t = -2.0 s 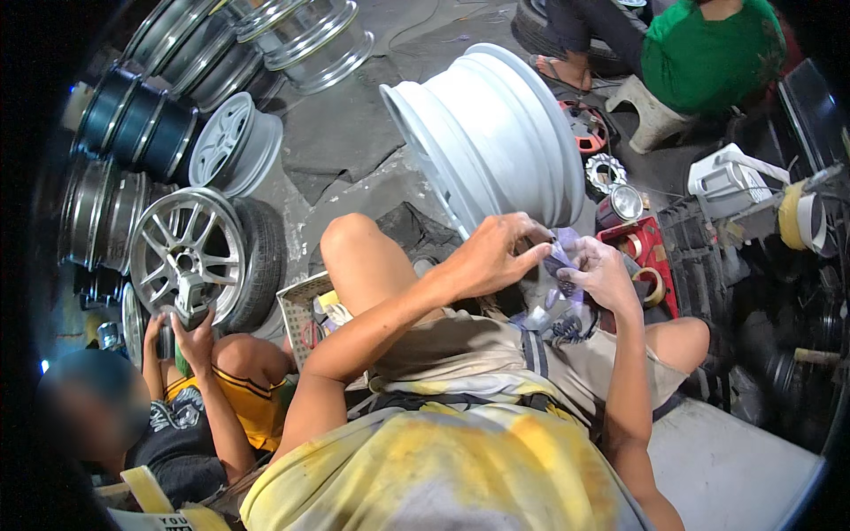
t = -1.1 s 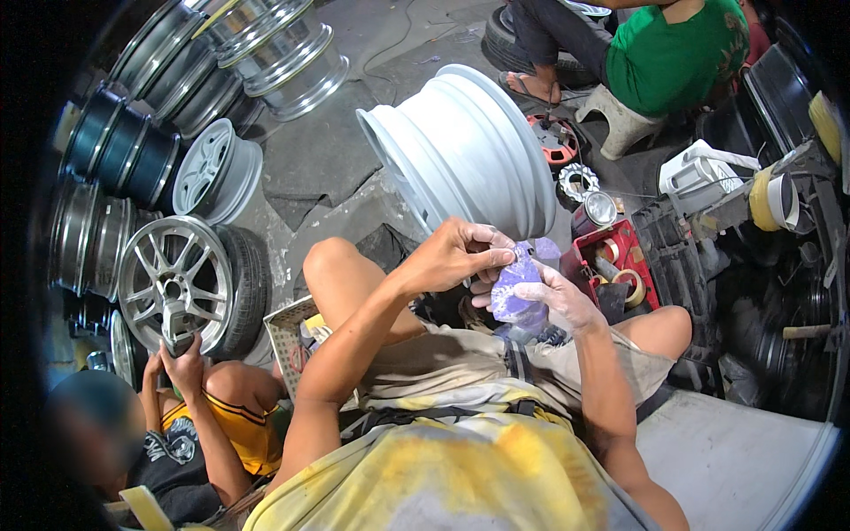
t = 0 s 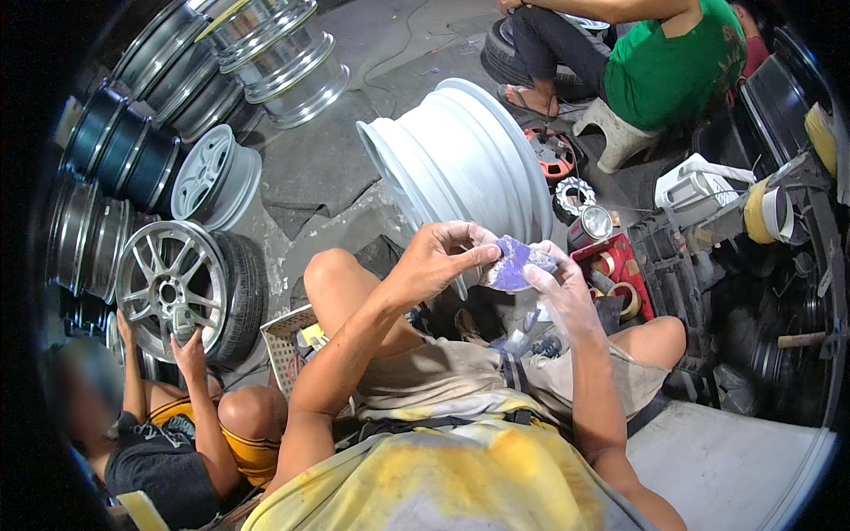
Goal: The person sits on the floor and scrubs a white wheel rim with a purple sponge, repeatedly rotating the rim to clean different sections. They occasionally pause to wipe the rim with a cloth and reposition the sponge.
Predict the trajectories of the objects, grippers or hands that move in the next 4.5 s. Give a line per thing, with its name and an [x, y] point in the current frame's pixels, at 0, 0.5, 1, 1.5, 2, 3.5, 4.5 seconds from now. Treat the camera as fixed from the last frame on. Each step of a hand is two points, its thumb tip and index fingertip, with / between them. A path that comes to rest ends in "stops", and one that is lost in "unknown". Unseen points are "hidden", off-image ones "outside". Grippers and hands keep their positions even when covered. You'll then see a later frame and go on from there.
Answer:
white wheel rim: [458, 173] [453, 176] [456, 176] [458, 183] [460, 185] stops
purple sanding sponge: [515, 264] [501, 204] [474, 149] [483, 175] [487, 166] [474, 184] [489, 203]
left hand: [497, 252]/[498, 252] [462, 83]/[458, 82] [511, 84]/[482, 103] [526, 100]/[489, 109] [530, 102]/[490, 109] [531, 108]/[492, 111] [533, 111]/[488, 114]
right hand: [527, 266]/[521, 261] [489, 207]/[493, 186] [469, 163]/[468, 145] [476, 183]/[477, 166] [487, 183]/[486, 165] [477, 203]/[470, 175] [489, 218]/[475, 191]

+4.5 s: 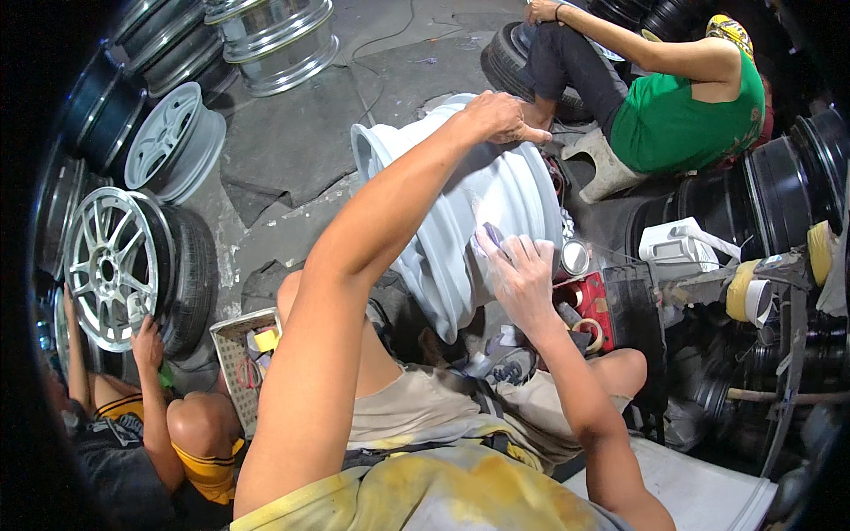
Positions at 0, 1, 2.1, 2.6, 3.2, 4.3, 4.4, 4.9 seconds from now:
purple sanding sponge: [491, 239] [498, 205] [496, 241] [478, 226] [493, 213] [483, 219] [478, 200] [486, 246]
right hand: [487, 254]/[479, 224] [495, 221]/[495, 199] [491, 255]/[485, 231] [488, 231]/[481, 206] [498, 227]/[491, 199] [482, 233]/[476, 211] [478, 218]/[471, 196] [486, 254]/[482, 231]

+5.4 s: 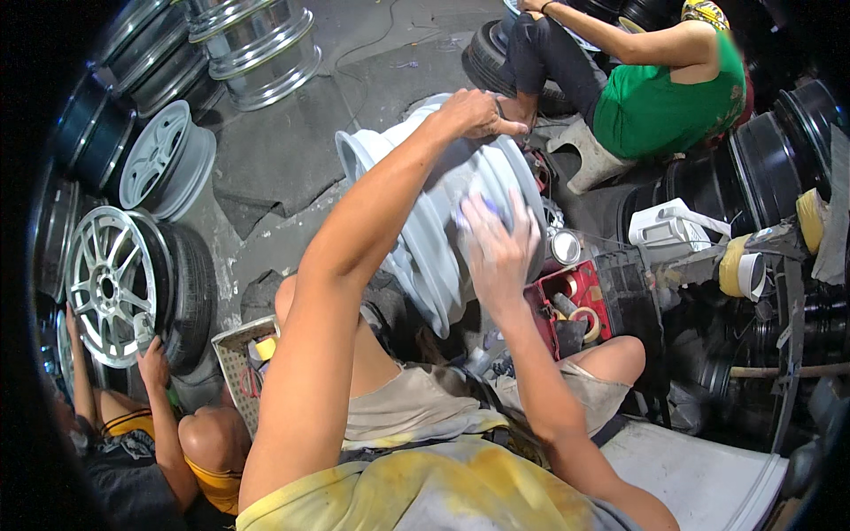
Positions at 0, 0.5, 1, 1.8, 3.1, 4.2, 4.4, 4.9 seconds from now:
purple sanding sponge: [475, 211] [477, 201] [562, 247] [569, 279] [558, 283] [556, 296] [556, 288] [528, 288]
left hand: [530, 136]/[476, 128] [533, 141]/[477, 132] [464, 111]/[445, 98] [481, 263]/[475, 200] [469, 215]/[428, 156] [493, 248]/[475, 181] [498, 324]/[495, 278] [520, 280]/[511, 275]
right hand: [473, 232]/[468, 203] [475, 216]/[470, 191] [560, 252]/[561, 238] [574, 278]/[569, 287] [560, 280]/[556, 275] [564, 279]/[559, 279] [565, 277]/[556, 275] [556, 264]/[523, 267]

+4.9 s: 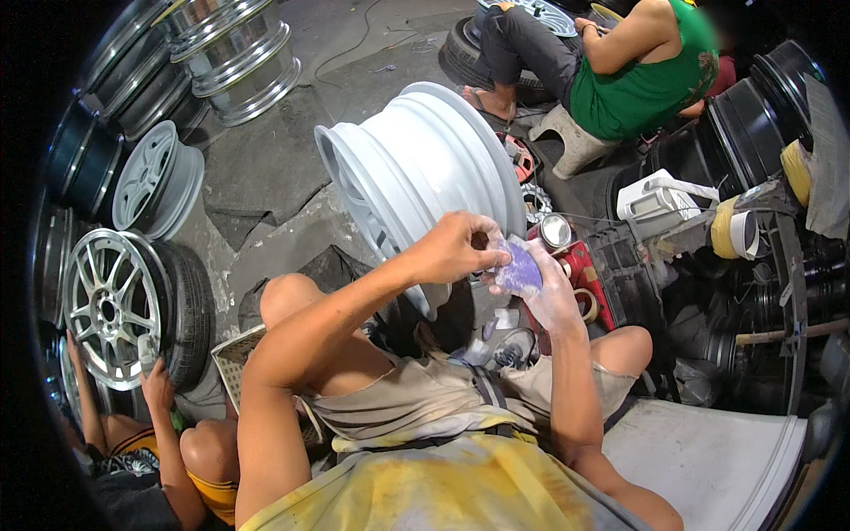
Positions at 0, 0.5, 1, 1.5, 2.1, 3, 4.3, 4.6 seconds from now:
purple sanding sponge: [518, 267] [518, 257] [513, 276] [515, 275] [521, 251] [483, 226] [466, 194] [467, 210]
left hand: [508, 259]/[499, 255] [510, 249]/[501, 246] [504, 277]/[495, 276] [507, 275]/[492, 275] [509, 236]/[503, 243] [341, 117]/[330, 124] [337, 130]/[332, 140] [339, 131]/[335, 140]
right hand: [543, 240]/[511, 246] [531, 252]/[529, 252] [528, 261]/[524, 273] [534, 259]/[530, 265] [536, 253]/[551, 235] [473, 225]/[479, 215] [460, 190]/[456, 166] [460, 203]/[457, 176]

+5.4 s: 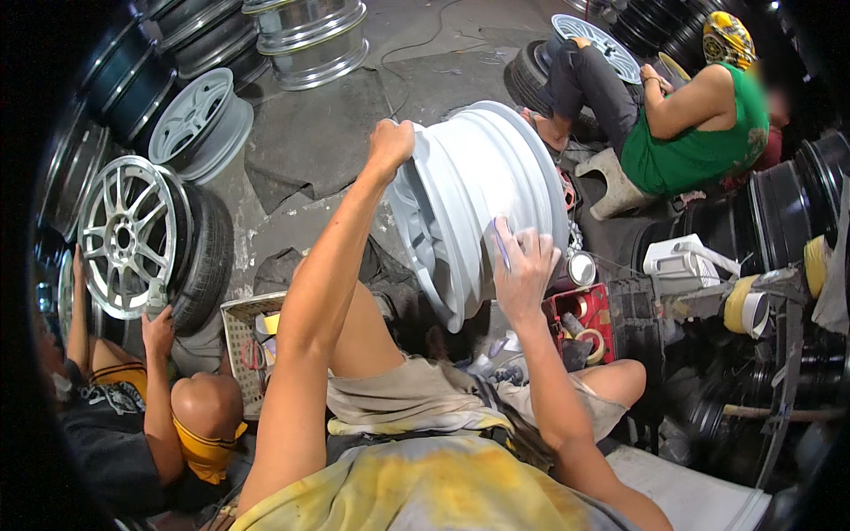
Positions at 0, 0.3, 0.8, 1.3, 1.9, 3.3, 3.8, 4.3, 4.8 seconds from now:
purple sanding sponge: [502, 246] [502, 245] [489, 204] [493, 254] [491, 244] [494, 249] [484, 209] [497, 257] [490, 235]
right hand: [503, 242]/[505, 211] [500, 239]/[499, 207] [495, 216]/[488, 182] [497, 251]/[490, 221] [498, 247]/[492, 215] [500, 246]/[493, 217] [490, 225]/[486, 194] [501, 250]/[497, 219] [500, 247]/[494, 215]

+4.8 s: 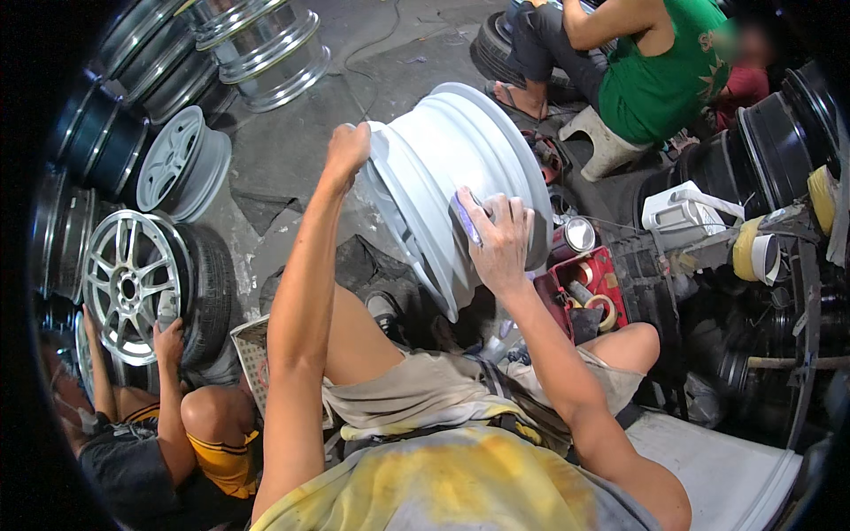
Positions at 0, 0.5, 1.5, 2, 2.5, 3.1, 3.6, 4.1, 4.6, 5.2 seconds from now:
purple sanding sponge: [467, 219] [476, 234] [488, 195] [479, 228] [458, 199] [459, 184] [486, 211] [487, 217] [480, 190] [475, 185]
right hand: [481, 230]/[468, 198] [485, 234]/[472, 200] [491, 207]/[481, 173] [487, 228]/[472, 193] [473, 211]/[455, 178] [473, 202]/[462, 163] [486, 209]/[480, 178] [494, 220]/[485, 186] [487, 211]/[477, 174] [484, 200]/[477, 167]

